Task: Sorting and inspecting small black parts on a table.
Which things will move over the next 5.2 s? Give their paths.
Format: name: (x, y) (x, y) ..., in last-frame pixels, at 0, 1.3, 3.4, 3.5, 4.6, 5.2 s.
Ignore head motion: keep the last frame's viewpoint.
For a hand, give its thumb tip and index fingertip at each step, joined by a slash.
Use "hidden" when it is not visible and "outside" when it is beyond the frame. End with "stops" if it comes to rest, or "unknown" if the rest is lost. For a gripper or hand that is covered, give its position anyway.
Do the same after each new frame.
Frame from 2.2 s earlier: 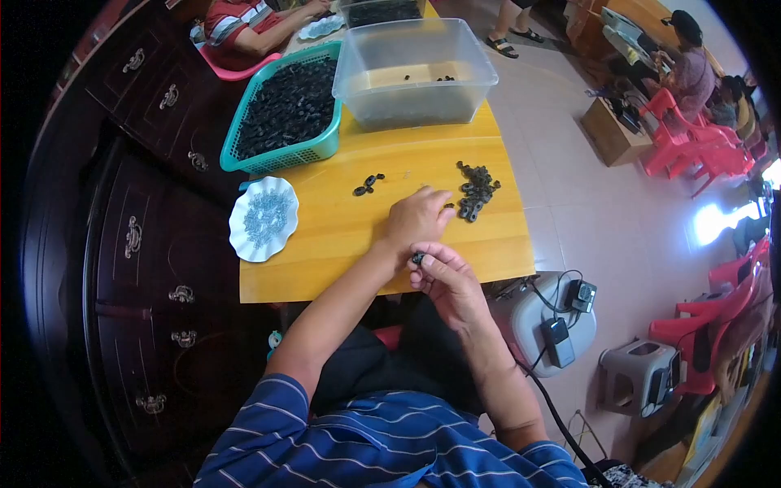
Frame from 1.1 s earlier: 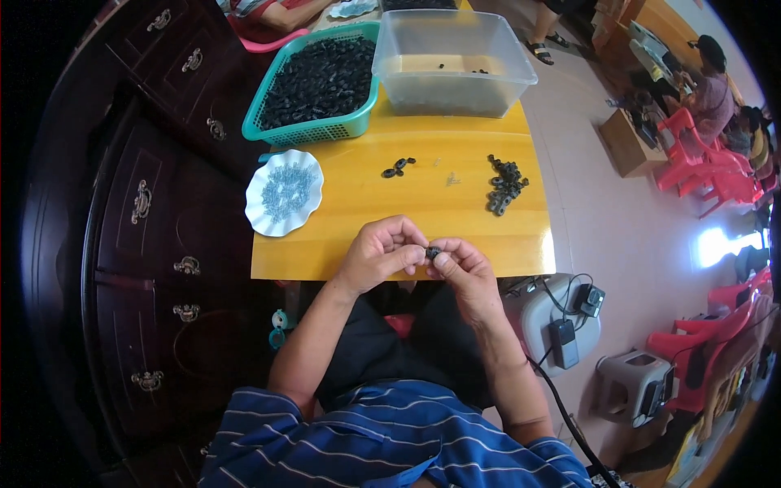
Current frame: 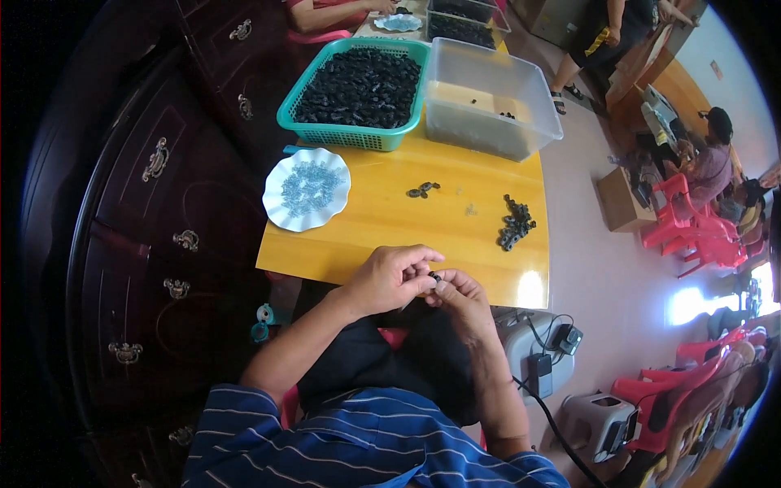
black oval plastic part: (434, 277) (388, 242) hidden hidden hidden hidden
left hand: (429, 281)/(435, 264) (389, 251)/(389, 229) (374, 258)/(376, 251) stops
right hand: (438, 284)/(431, 279) (396, 239)/(389, 245) (480, 152)/(480, 152) (479, 152)/(480, 152) (389, 255)/(393, 250) (421, 198)/(422, 190)

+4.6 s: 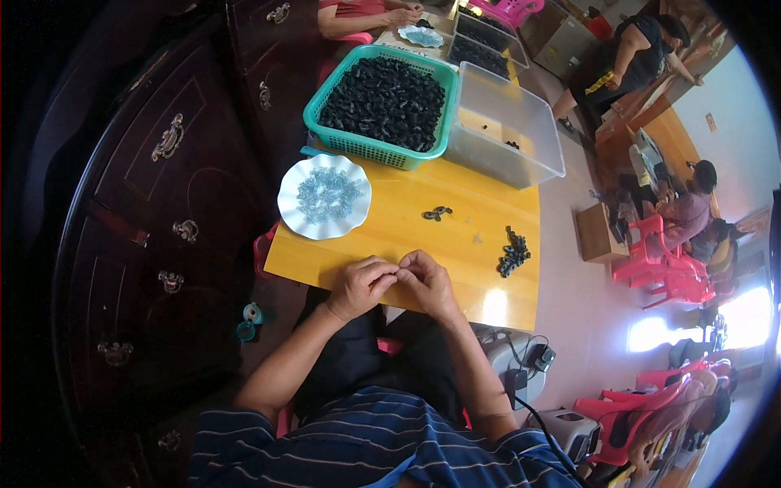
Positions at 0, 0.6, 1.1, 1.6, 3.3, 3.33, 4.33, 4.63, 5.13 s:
black oval plastic part: (428, 215) (428, 215) (421, 246) (405, 266) (388, 267) stops
right hand: (400, 271)/(404, 266) (432, 218)/(432, 211) (424, 246)/(417, 243) (413, 264)/(407, 259) (414, 256)/(416, 249) (420, 249)/(422, 243) (438, 215)/(440, 215) stops

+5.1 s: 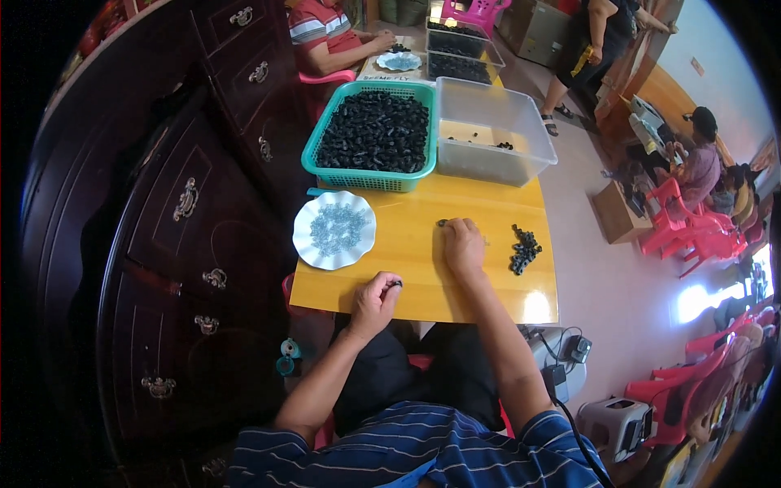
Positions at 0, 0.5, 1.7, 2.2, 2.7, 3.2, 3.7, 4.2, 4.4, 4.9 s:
black oval plastic part: (397, 283) (395, 282) (404, 284) (405, 285) (406, 289) (407, 288) (410, 292) (406, 290) (402, 287) (429, 167)
right hand: (448, 229)/(448, 227) (437, 252)/(435, 250) (410, 279)/(410, 280) (411, 282)/(410, 285) (411, 288)/(410, 288) (415, 283)/(413, 286) (420, 284)/(416, 287) (418, 283)/(416, 285) (412, 283)/(412, 283) (421, 174)/(424, 162)

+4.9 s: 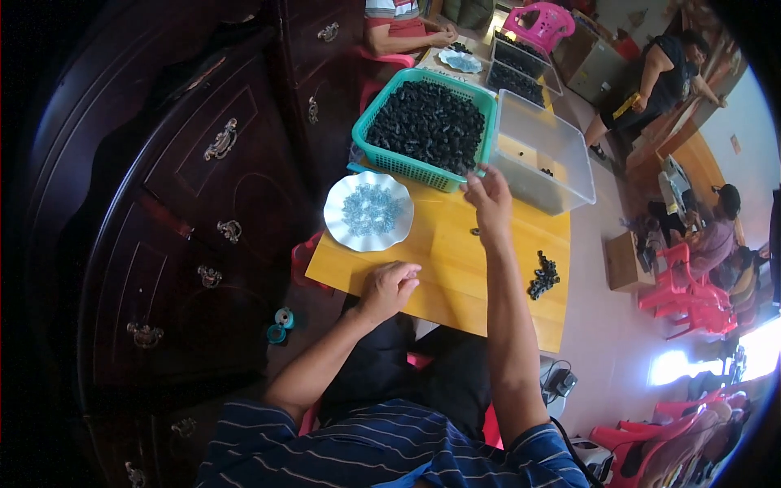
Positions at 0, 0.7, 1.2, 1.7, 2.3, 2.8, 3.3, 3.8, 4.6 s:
black oval plastic part: (475, 231) (461, 246) (421, 283) (416, 278) (416, 271) (415, 272) (418, 276) (427, 285) (426, 288)
left hand: (416, 281)/(416, 268) (414, 280)/(415, 272) (418, 288)/(420, 277) (416, 283)/(417, 274) (415, 276)/(417, 270) (416, 277)/(419, 269) (418, 280)/(418, 275) (422, 286)/(426, 281) (421, 290)/(424, 287)
right hand: (471, 178)/(475, 167) (465, 247)/(465, 245) (427, 283)/(431, 280) (510, 241)/(510, 235) (504, 239)/(506, 241) (450, 281)/(448, 273) (445, 288)/(446, 284) (437, 291)/(440, 287) (488, 232)/(489, 226)

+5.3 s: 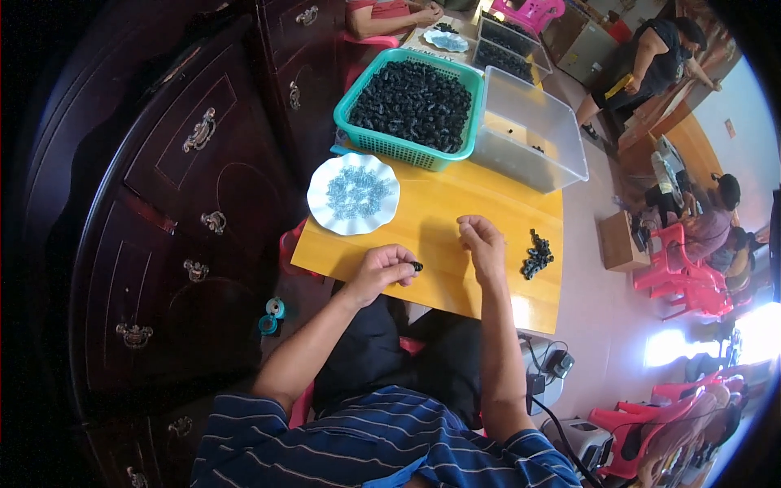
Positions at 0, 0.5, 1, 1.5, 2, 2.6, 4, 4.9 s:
small black plastic clip: (460, 222) (429, 259) (423, 264) hidden hidden hidden hidden hidden
left hand: (411, 269)/(414, 267) (410, 261)/(412, 260) (413, 265)/(413, 263) (414, 269)/(409, 265) (416, 270)/(410, 268) (413, 270)/(411, 266) (417, 279)/(419, 273) (423, 186)/(411, 152)
right hand: (461, 229)/(460, 223) (436, 257)/(433, 255) (428, 261)/(427, 260) (424, 266)/(425, 267) (422, 269)/(424, 270) (425, 267)/(425, 268) (425, 275)/(412, 278) (479, 271)/(478, 267)

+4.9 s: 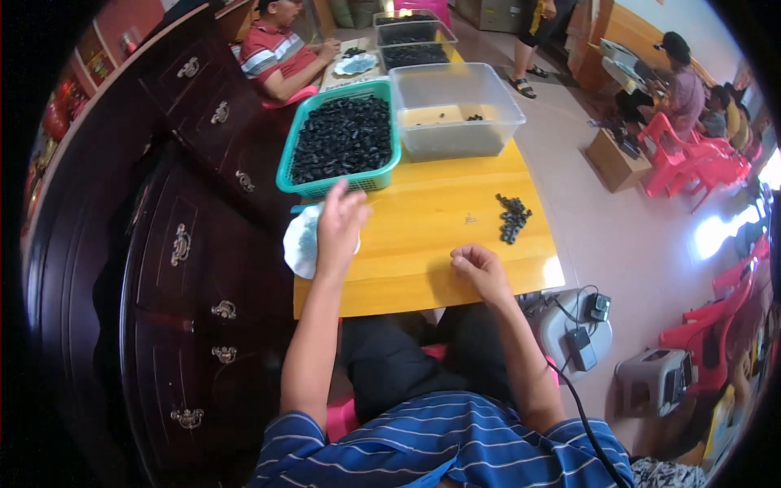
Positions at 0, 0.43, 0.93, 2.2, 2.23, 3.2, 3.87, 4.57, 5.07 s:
pile of small black parts: (514, 217) (515, 211) (503, 208) (499, 216) (499, 216) (498, 226) stops
left hand: (364, 210)/(345, 186) (392, 276)/(391, 266) (393, 279)/(392, 268) (392, 273)/(392, 261) (393, 272)/(393, 259) (467, 223)/(464, 218) (452, 231)/(453, 227) (462, 256)/(462, 255) (495, 265)/(496, 262)
right hand: (457, 258)/(455, 255) (503, 211)/(523, 194) (475, 230)/(501, 204) (448, 255)/(478, 224) (447, 255)/(478, 225) (497, 266)/(506, 254) (484, 273)/(494, 263) (502, 259)/(499, 251) (509, 260)/(502, 252)

